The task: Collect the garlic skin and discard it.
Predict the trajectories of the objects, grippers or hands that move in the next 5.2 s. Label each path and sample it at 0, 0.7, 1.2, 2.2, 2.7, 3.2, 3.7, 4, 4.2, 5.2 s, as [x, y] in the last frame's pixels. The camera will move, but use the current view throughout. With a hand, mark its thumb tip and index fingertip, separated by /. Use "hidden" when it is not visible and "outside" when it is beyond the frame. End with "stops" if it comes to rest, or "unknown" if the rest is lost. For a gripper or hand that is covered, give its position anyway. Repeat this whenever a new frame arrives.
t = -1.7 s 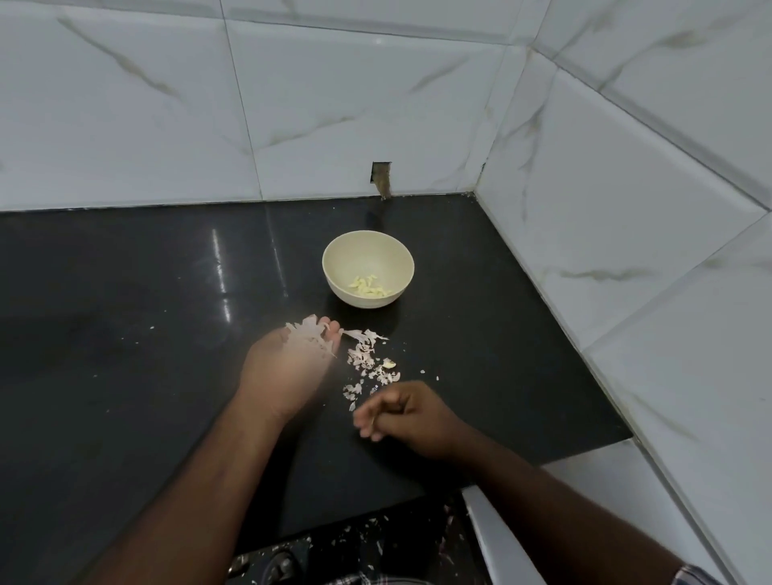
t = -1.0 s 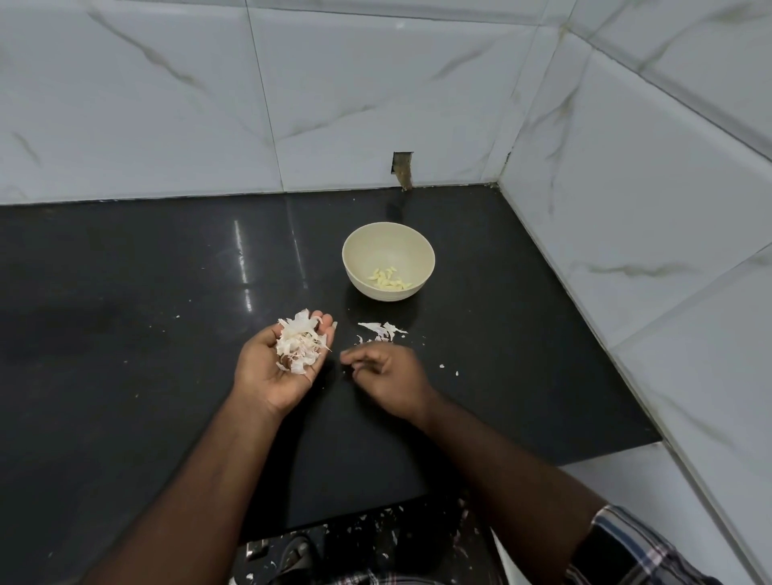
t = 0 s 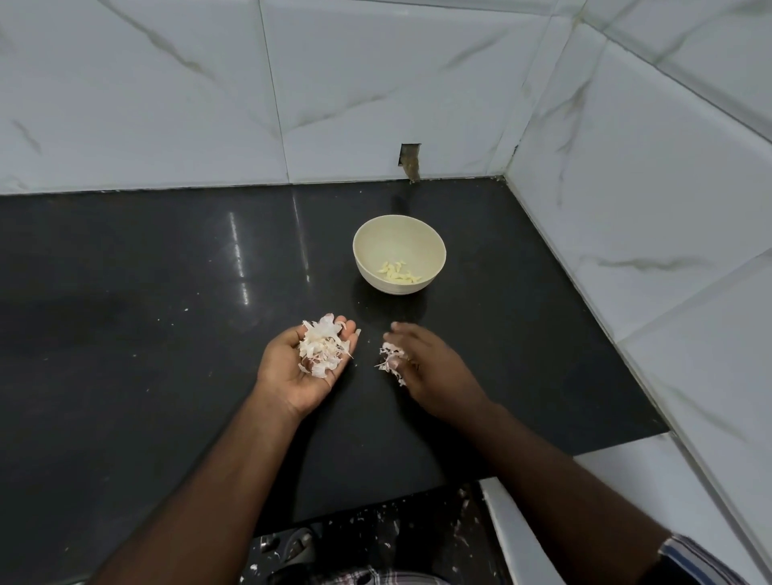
bunch of garlic skins: [322, 346] [326, 347] [334, 348] [347, 352] [352, 351] [361, 341] [309, 332] [298, 339] [290, 344] [317, 348]
small garlic skin scraps: [391, 361] [387, 356] [388, 371] hidden hidden [393, 390] stops
left hand: [317, 330]/[338, 319] [321, 330]/[342, 319] [328, 332]/[351, 322] [355, 326]/[367, 317] [357, 327]/[371, 316] [358, 323]/[377, 309] [303, 317]/[322, 300] [291, 321]/[313, 307] [283, 324]/[306, 312] [310, 331]/[334, 320]
right hand: [393, 358]/[386, 334] [375, 371]/[376, 327] [398, 365]/[387, 361] [362, 343]/[330, 331] [361, 348]/[338, 339] [385, 306]/[366, 295] [388, 357]/[393, 326] [370, 329]/[361, 303] [352, 332]/[350, 302] [430, 335]/[440, 308]

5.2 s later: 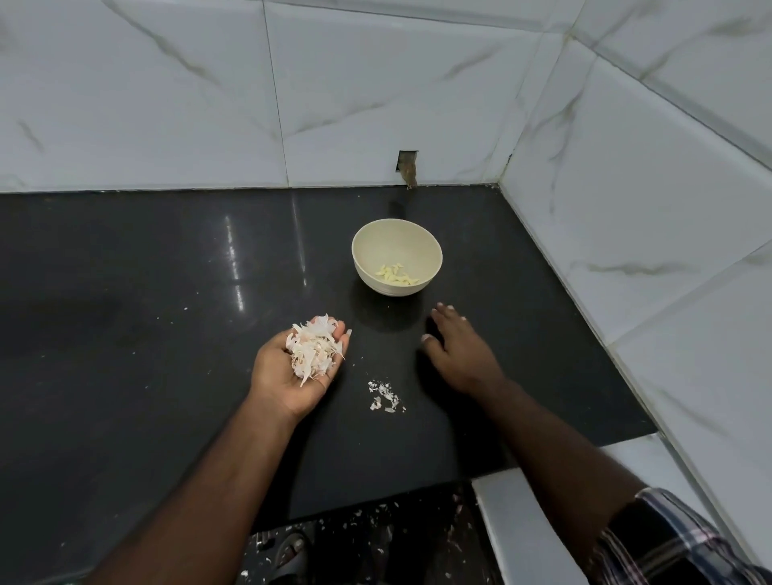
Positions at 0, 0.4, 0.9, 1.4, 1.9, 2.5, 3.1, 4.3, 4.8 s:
bunch of garlic skins: [314, 347] [308, 366] [361, 455] [383, 566] [384, 550] [379, 546] [372, 552] [354, 552] [341, 579]
small garlic skin scraps: [385, 397] [385, 397] [385, 397] [385, 397] [371, 445] hidden hidden hidden hidden
left hand: [307, 331]/[331, 320] [304, 345]/[330, 335] [360, 426]/[389, 421] [393, 539]/[417, 530] [390, 521]/[416, 513] [382, 516]/[411, 513] [379, 522]/[405, 518] [351, 518]/[381, 517] [337, 546]/[352, 533]
right hand: [425, 337]/[434, 310] [395, 357]/[384, 335] [380, 365]/[360, 350] [380, 351]/[359, 350] [363, 430]/[332, 433] [376, 489]/[340, 498] [426, 382]/[403, 374] [371, 509]/[350, 495] [371, 574]/[347, 530]

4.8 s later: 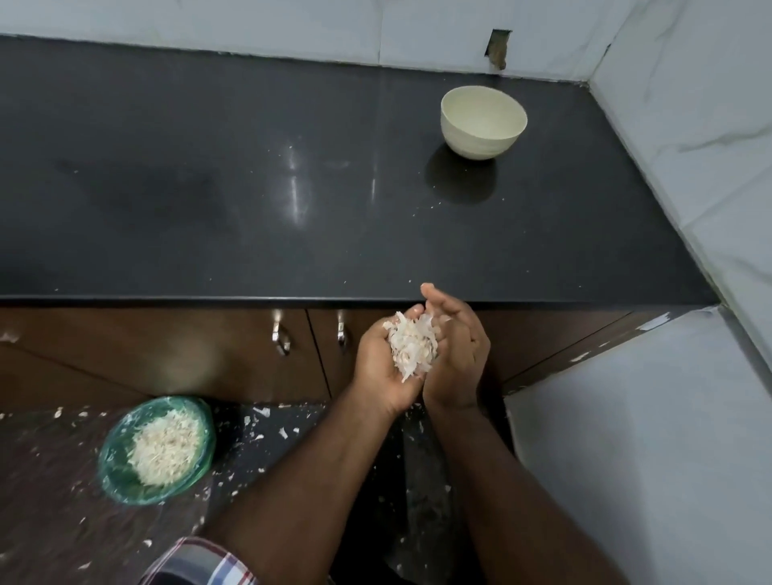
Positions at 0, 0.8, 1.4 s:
bunch of garlic skins: [413, 344] [132, 427] [82, 459]
left hand: [411, 321]/[426, 312] [136, 391]/[150, 379] [59, 451]/[95, 437]
right hand: [444, 323]/[427, 293] [156, 388]/[138, 367] [90, 427]/[87, 423]

